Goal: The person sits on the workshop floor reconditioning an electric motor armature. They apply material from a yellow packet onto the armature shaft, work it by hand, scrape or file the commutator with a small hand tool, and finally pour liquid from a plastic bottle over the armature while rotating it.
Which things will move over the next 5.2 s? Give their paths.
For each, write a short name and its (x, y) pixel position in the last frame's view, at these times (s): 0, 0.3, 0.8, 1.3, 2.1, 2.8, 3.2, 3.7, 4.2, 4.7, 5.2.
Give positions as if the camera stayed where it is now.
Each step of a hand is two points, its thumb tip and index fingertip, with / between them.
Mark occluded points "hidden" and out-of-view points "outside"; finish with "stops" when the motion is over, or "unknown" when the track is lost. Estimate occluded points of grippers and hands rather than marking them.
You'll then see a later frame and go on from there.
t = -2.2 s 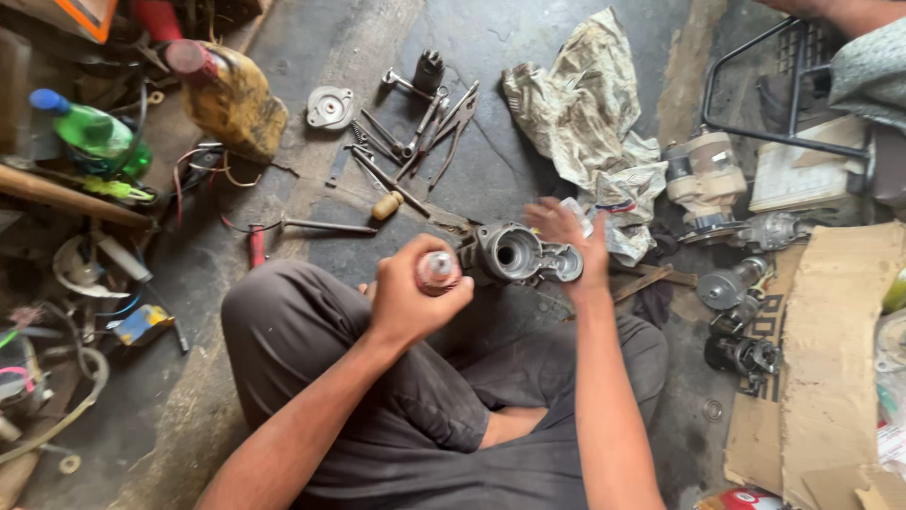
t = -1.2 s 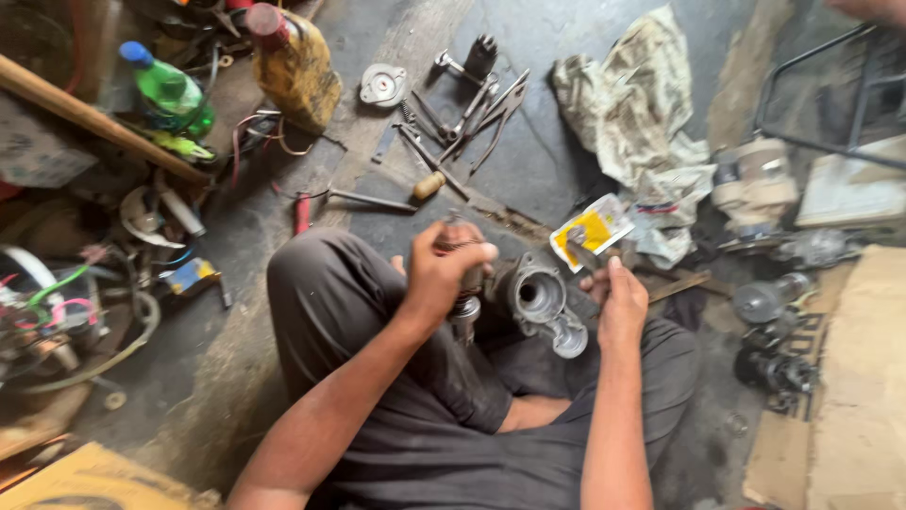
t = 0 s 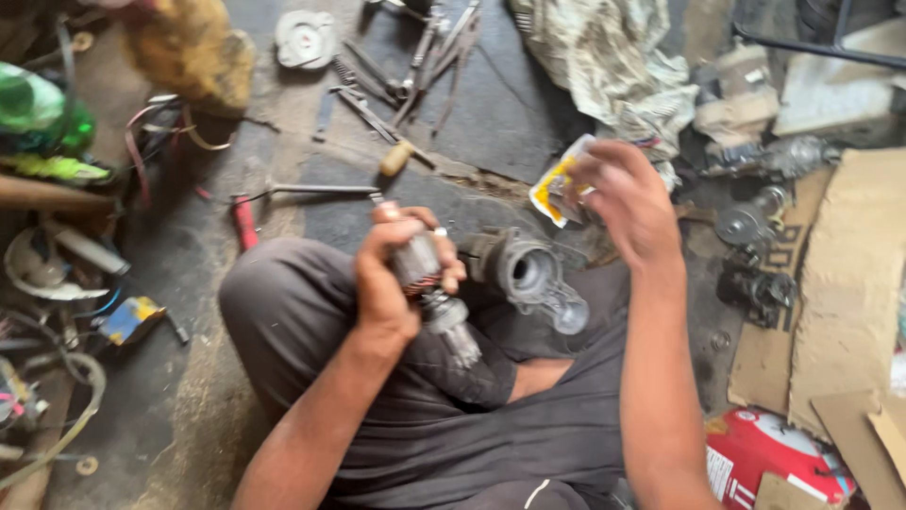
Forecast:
copper-wound motor armature: (422, 273) (422, 268) (450, 269) (562, 262) (535, 256) (539, 259) (546, 265) stops
yellow and white grease packet: (561, 184) (561, 184) (561, 184) (561, 184) (561, 184) (568, 180) (581, 179) (684, 303) (653, 358) (640, 385) (641, 407)
left hand: (407, 229)/(427, 224) (413, 232)/(425, 220) (447, 228)/(452, 222) (600, 264)/(579, 230) (562, 258)/(543, 230) (565, 272)/(537, 212) (527, 247)/(499, 185) (708, 357)/(711, 292) (671, 370)/(664, 336) (677, 371)/(668, 346) (689, 389)/(671, 371)
right hand: (609, 168)/(592, 145) (669, 237)/(658, 223) (565, 230)/(567, 223) (569, 229)/(571, 222) (567, 239)/(570, 230) (581, 166)/(620, 150) (601, 154)/(637, 144) (706, 300)/(739, 288) (675, 355)/(680, 322) (653, 361)/(654, 334) (665, 379)/(662, 360)

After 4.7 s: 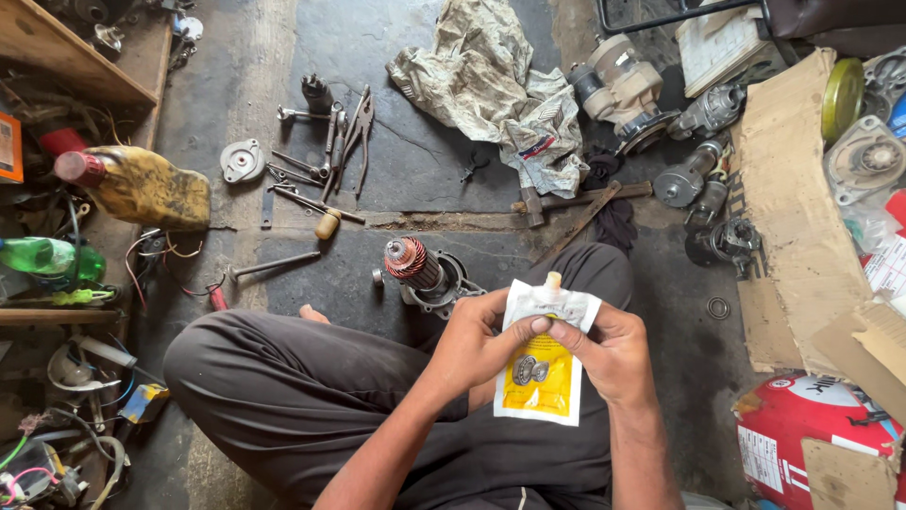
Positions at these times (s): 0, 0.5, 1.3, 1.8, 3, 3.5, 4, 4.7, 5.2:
copper-wound motor armature: (415, 265) (415, 265) (415, 265) (415, 265) (415, 265) (415, 265) (416, 267) (461, 225) (400, 234)
yellow and white grease packet: (544, 353) (534, 370) (528, 357) (523, 353) (442, 261) stops
left hand: (544, 324)/(544, 306) (548, 336)/(541, 325) (534, 320)/(534, 305) (529, 310)/(527, 302) (567, 367)/(564, 344) (517, 394)/(524, 339) (342, 482)/(375, 339) (450, 264)/(439, 164) (398, 211)/(422, 198)
right hand: (557, 328)/(553, 303) (563, 340)/(559, 323) (551, 315)/(564, 265) (546, 306)/(553, 266) (536, 300)/(541, 265) (429, 305)/(463, 227) (400, 291)/(455, 208) (433, 259)/(565, 142) (464, 269)/(521, 165)

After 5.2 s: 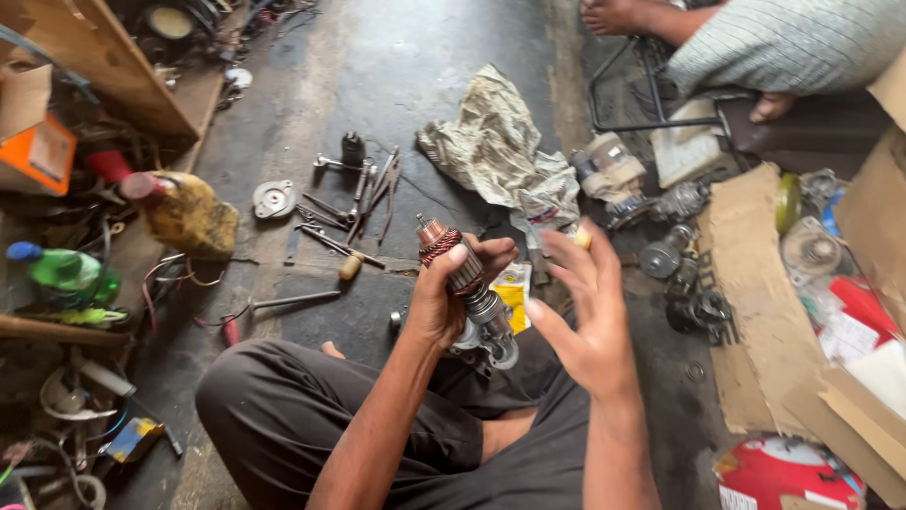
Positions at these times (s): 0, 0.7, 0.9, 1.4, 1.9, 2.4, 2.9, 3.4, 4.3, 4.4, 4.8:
copper-wound motor armature: (459, 275) (454, 277) (454, 275) (445, 270) (438, 275) (442, 278) (447, 289) (449, 286) (279, 255) (268, 252) (244, 251)
left hand: (460, 254)/(476, 246) (454, 261)/(472, 256) (456, 261)/(471, 252) (446, 254)/(466, 249) (426, 254)/(467, 257) (430, 262)/(470, 269) (439, 279)/(483, 276) (445, 273)/(491, 235) (229, 255)/(288, 236) (210, 255)/(272, 240) (196, 257)/(248, 240)
right hand: (529, 307)/(583, 225) (537, 292)/(484, 278) (528, 301)/(481, 277) (452, 338)/(475, 282) (480, 344)/(477, 296) (467, 356)/(464, 305) (467, 355)/(471, 317) (479, 346)/(473, 314) (517, 206)/(524, 200) (520, 207)/(529, 197) (370, 277)/(345, 248)

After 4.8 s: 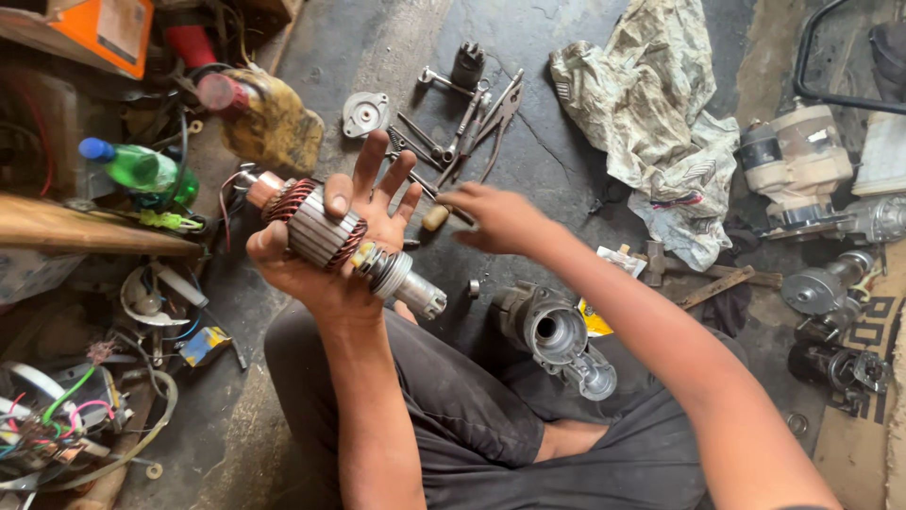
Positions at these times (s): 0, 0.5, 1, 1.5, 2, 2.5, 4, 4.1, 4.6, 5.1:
copper-wound motor armature: (330, 232) (340, 242) (578, 327) (573, 339) (574, 343) (581, 351) (590, 327) (592, 329) (589, 332) (587, 368)
thin screwdriver with wooden handle: (440, 211) (616, 258) (775, 507) (679, 468) (740, 474) (665, 424) (659, 399) (649, 399) (650, 399) (667, 401)
left hand: (273, 234)/(337, 220) (289, 222)/(344, 216) (568, 318)/(619, 321) (568, 326)/(609, 335) (567, 327)/(611, 344) (579, 332)/(621, 350) (621, 313)/(633, 293) (624, 314)/(636, 299) (616, 313)/(644, 300) (586, 345)/(626, 373)
right hand: (458, 240)/(437, 199) (618, 270)/(616, 226) (752, 490)/(776, 494) (732, 487)/(702, 457) (745, 476)/(764, 453) (679, 435)/(657, 416) (665, 413)/(649, 393) (657, 414)/(638, 391) (667, 413)/(648, 394) (691, 416)/(661, 397)

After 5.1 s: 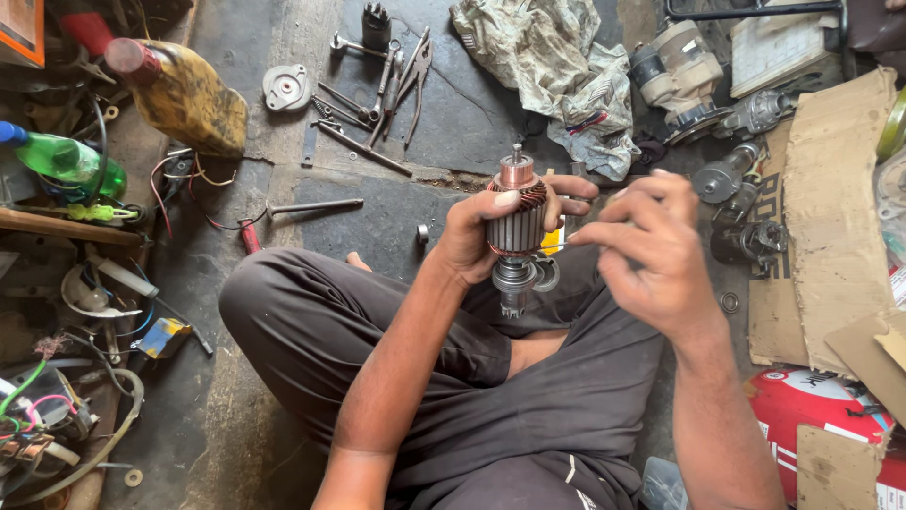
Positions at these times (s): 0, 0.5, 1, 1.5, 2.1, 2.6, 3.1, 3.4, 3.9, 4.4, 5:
thin screwdriver with wooden handle: (587, 239) (590, 236) (591, 243) (591, 250) (589, 243) (595, 251) (630, 261) (639, 244) (618, 240) (604, 223) (599, 226)
left hand: (507, 197)/(549, 224) (509, 206)/(559, 212) (524, 200)/(579, 179) (543, 194)/(562, 177) (545, 193)/(557, 178) (537, 197)/(559, 186) (529, 174)/(530, 167) (509, 151)/(544, 177) (511, 192)/(537, 182) (513, 195)/(541, 195) (515, 197)/(547, 198)
right hand: (611, 250)/(582, 238) (608, 248)/(583, 235) (598, 262)/(581, 245) (580, 274)/(564, 250) (582, 269)/(572, 243) (596, 275)/(582, 250) (627, 264)/(628, 250) (621, 258)/(615, 239) (592, 251)/(592, 240) (579, 238)/(576, 229) (577, 241)/(571, 232)

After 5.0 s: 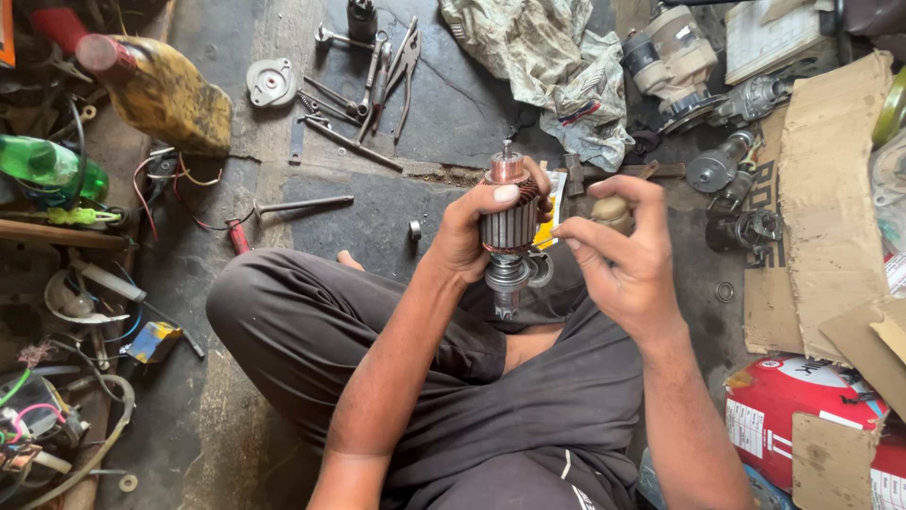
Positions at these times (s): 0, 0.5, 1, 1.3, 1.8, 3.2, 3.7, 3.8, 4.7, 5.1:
thin screwdriver with wooden handle: (592, 221) (600, 215) (604, 215) (595, 219) (601, 218) (593, 228) (582, 232) (588, 232) (613, 250) (608, 238)
left hand: (505, 194)/(539, 193) (506, 194)/(537, 190) (504, 193)/(535, 186) (502, 192)/(533, 184) (506, 195)/(536, 185) (503, 195)/(535, 186) (501, 202)/(536, 199) (499, 203)/(535, 198) (539, 185)/(531, 178) (533, 192)/(536, 178)
right hand: (570, 237)/(564, 228) (573, 231)/(571, 222) (578, 227)/(576, 219) (572, 230)/(570, 222) (576, 233)/(575, 223) (566, 241)/(564, 233) (561, 246)/(557, 236) (562, 247)/(560, 238) (585, 259)/(582, 245) (576, 248)/(574, 238)

